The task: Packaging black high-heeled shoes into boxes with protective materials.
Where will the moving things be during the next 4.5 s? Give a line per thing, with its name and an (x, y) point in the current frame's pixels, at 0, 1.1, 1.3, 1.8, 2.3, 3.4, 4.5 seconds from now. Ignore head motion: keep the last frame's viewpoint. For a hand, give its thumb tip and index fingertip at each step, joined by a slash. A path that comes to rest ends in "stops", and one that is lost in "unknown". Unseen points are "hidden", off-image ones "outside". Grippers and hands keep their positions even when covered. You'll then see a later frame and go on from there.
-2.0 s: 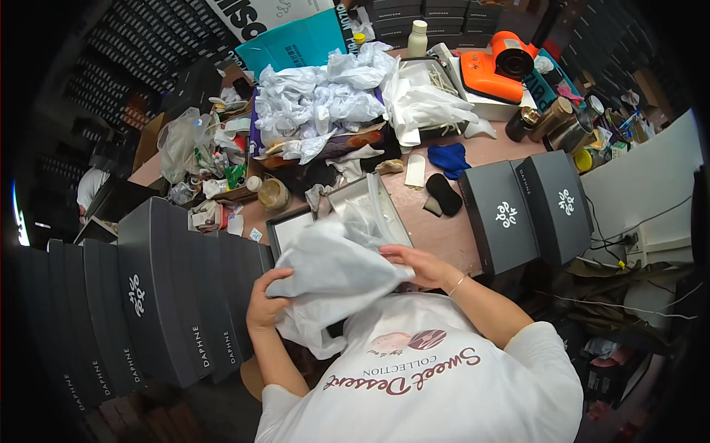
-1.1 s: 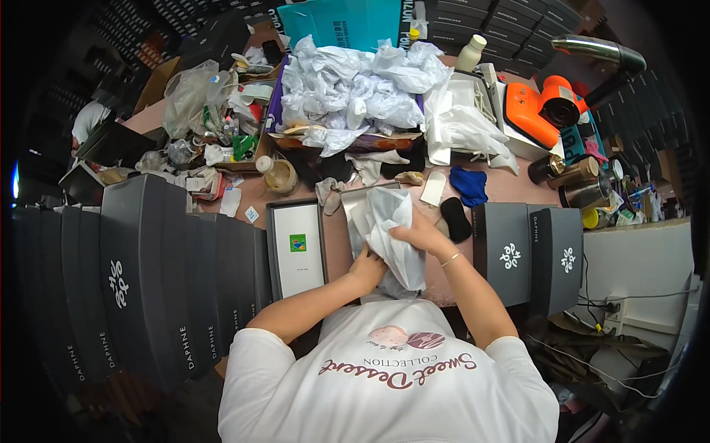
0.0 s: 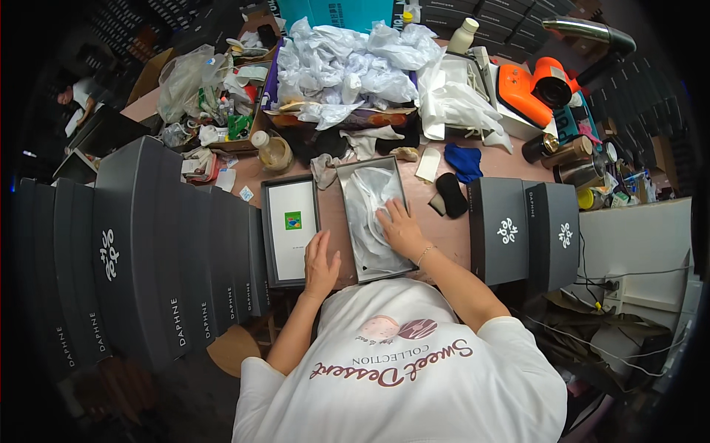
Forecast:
grey shoebox base: (375, 219) (367, 233) (397, 234) (519, 238) stops
grey shoebox lid with a green sticker inside: (292, 230) (367, 225) (399, 225) (532, 237) stops
black oval pad: (451, 195) (451, 195) (451, 195) (451, 195) (446, 189) (448, 159) (448, 159)
grey shoebox lid: (113, 253) (113, 253) (113, 253) (113, 253) (113, 253) (113, 253) (321, 268)
left hand: (337, 252)/(324, 230) (338, 250)/(338, 247) (373, 257)/(370, 244) (402, 303)/(401, 289) (335, 311)/(331, 301) (108, 345)/(112, 327) (272, 265)/(282, 255)
right hand: (389, 228)/(381, 208) (380, 237)/(391, 224) (415, 261)/(432, 227) (440, 244)/(453, 215) (435, 204)/(460, 181) (305, 260)/(284, 211) (351, 311)/(345, 291)

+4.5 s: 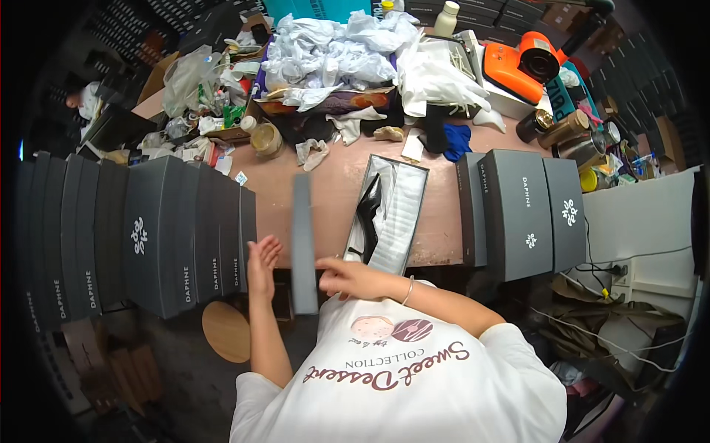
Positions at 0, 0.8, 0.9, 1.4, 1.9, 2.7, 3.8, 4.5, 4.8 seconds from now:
grey shoebox base: (388, 216) (376, 212) (352, 202) (336, 190) stops
grey shoebox lid: (303, 244) (284, 218) stops
black high-heeled shoe: (367, 219) (359, 221) (346, 217) (279, 208) (282, 219) stops
black high-heeled shoe: hidden hidden hidden hidden (372, 191) (430, 201) stops
white dust bag: (397, 219) (397, 219) (397, 219) (352, 195) (366, 189) (430, 197) stops
white dust bag: hidden hidden hidden (339, 168) (360, 155) (399, 132) (420, 149) stops
translucent white wrapping sheet: (408, 205) (408, 205) (408, 205) (408, 205) (353, 220) (346, 178) (358, 184) (334, 187) (314, 193)
left hand: (258, 242)/(269, 234) (348, 250)/(340, 223) (338, 251)/(325, 225) (277, 207)/(257, 189) (356, 246)/(357, 238) (342, 192)/(342, 167) (363, 223)/(365, 222) (308, 249)/(310, 248) (304, 218)/(312, 203)
right hand: (326, 283)/(325, 266) (360, 255)/(365, 232) (360, 248)/(361, 231) (362, 186)/(358, 173) (388, 181)/(380, 168) (419, 150)/(416, 118) (382, 171)/(385, 163) (413, 160)/(416, 152) (373, 200)/(375, 183)

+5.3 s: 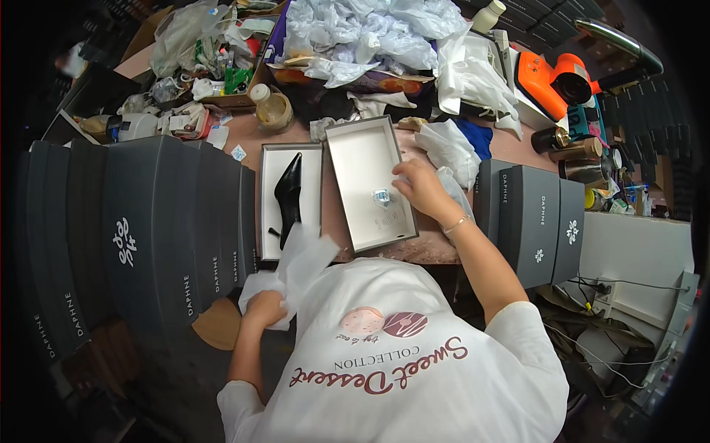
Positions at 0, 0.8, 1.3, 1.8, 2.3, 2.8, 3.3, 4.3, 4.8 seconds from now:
grey shoebox base: (371, 183) (371, 183) (370, 186) (372, 195) (429, 271) (374, 181) stops
translucent white wrapping sheet: (291, 271) (286, 307) (283, 306) (293, 335) (283, 355) (314, 351) (384, 203) (400, 193) (391, 197)
small bunch of sachets and paper: (382, 196) (382, 208) (393, 203) (401, 263) (437, 351) (431, 260) (490, 168) (368, 181) (374, 170)
left hand: (284, 312)/(280, 305) (304, 315)/(301, 303) (301, 311)/(298, 297) (310, 329)/(309, 314) (299, 341)/(299, 328) (245, 321)/(232, 311) (233, 152)/(229, 147) (345, 199)/(338, 177) (327, 205)/(321, 200)
right hand: (395, 190)/(397, 176) (383, 215)/(382, 209) (393, 215)/(395, 202) (406, 251)/(407, 247) (438, 323)/(437, 318) (416, 246)/(410, 232) (470, 169)/(476, 158) (361, 198)/(368, 185) (361, 191)/(375, 164)

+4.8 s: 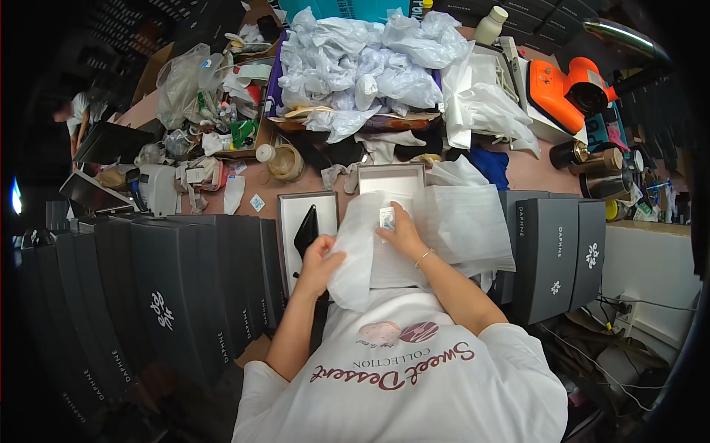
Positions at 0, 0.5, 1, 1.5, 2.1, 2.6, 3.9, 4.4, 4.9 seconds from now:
grey shoebox base: (393, 221) (393, 221) (393, 221) (393, 221) (387, 222) (359, 221) (390, 235) stops
black high-heeled shoe: (467, 239) (467, 239) (467, 239) (467, 239) (467, 239) (467, 239) (364, 229) (371, 214) (364, 229)
white dust bag: (466, 245) (466, 245) (466, 245) (466, 245) (466, 245) (466, 245) (364, 225) (371, 209) (338, 245)
translucent white wrapping sheet: (408, 238) (407, 233) (408, 226) (393, 230) (401, 214) (351, 226) (392, 247) stops
small bunch of sachets and paper: (387, 218) (394, 232) (394, 232) (392, 237) (390, 219) (351, 230) hidden hidden hidden
left hand: (345, 255)/(339, 250) (366, 278)/(368, 256) (375, 214)/(365, 196) (359, 194)/(357, 178) (373, 234)/(359, 225) (315, 242)/(310, 216) (348, 231)/(364, 218) (343, 239)/(358, 224) (320, 239)/(343, 232)
right hand: (380, 230)/(392, 202) (349, 257)/(338, 232) (385, 252)/(381, 227) (394, 270)/(389, 262) (390, 262)/(380, 230) (390, 264)/(402, 209) (388, 306)/(386, 264) (393, 281)/(397, 248) (402, 255)/(402, 223)

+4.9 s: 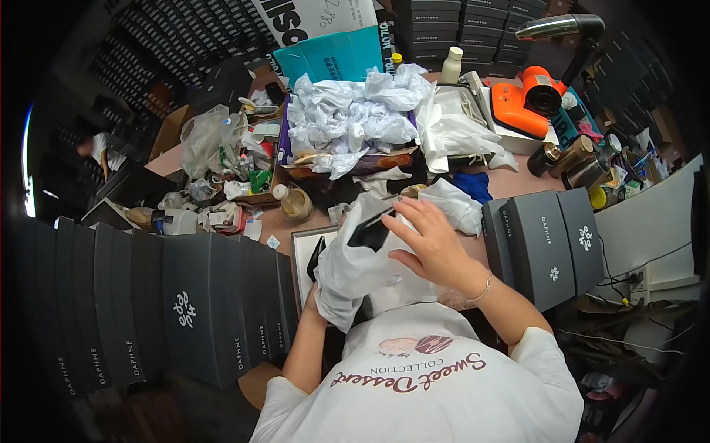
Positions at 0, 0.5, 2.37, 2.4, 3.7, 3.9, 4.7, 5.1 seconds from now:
black high-heeled shoe: (364, 238) (424, 223) (334, 270) (329, 271) (368, 270) (351, 267) (375, 275) (365, 272)
white dust bag: (346, 266) (313, 237) (460, 234) stops
white foam insert: hidden hidden hidden hidden (292, 124) (326, 178) (384, 264) (370, 247)
left hand: (330, 260)/(350, 256) (267, 248)/(284, 236) (308, 264)/(344, 258) (303, 268)/(338, 261) (353, 263)/(378, 261) (330, 265)/(364, 255) (352, 264)/(379, 257) (347, 263)/(369, 253)
right hand: (395, 249)/(390, 218) (445, 242)/(449, 239) (394, 233)/(393, 226) (393, 237)/(391, 229) (292, 123)/(293, 116) (319, 177)/(315, 166) (378, 258)/(377, 241) (388, 254)/(380, 242)

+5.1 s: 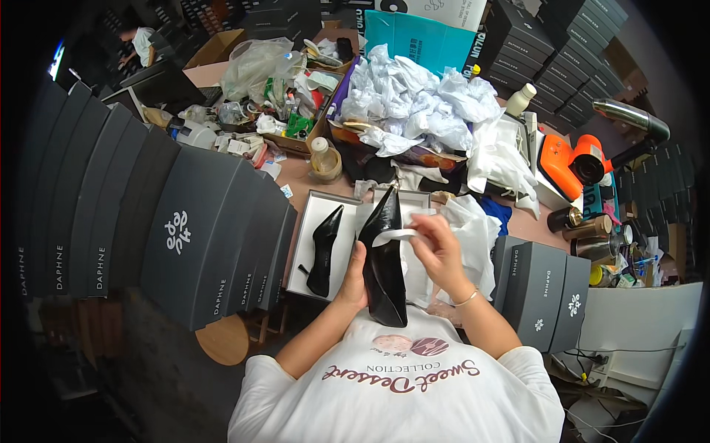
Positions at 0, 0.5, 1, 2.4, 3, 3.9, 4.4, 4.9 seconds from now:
black high-heeled shoe: (323, 251) (323, 251) (323, 251) (388, 258) (374, 275) (359, 263) (362, 253) (349, 275)
black high-heeled shoe: (384, 257) (389, 252) (390, 252) (403, 237) stops
white foam insert: hidden hidden hidden (395, 288) (367, 253) (357, 244) (358, 237) (342, 255)
crumpled tissue wad: hidden hidden hidden hidden hidden hidden (364, 260) (349, 271)
left hand: (366, 242)/(387, 240) (392, 248)/(384, 237) (390, 258)/(392, 256) (381, 242)/(402, 253) (356, 263)/(383, 264) (354, 267)/(368, 268) (348, 258)/(371, 254) (344, 279)/(353, 273)
right hand: (411, 248)/(411, 234) (390, 224)/(384, 188) (363, 173)/(345, 153) (408, 296)/(403, 275) (368, 267)/(368, 260) (381, 207)/(381, 201) (374, 271)/(368, 251) (350, 277)/(355, 268)

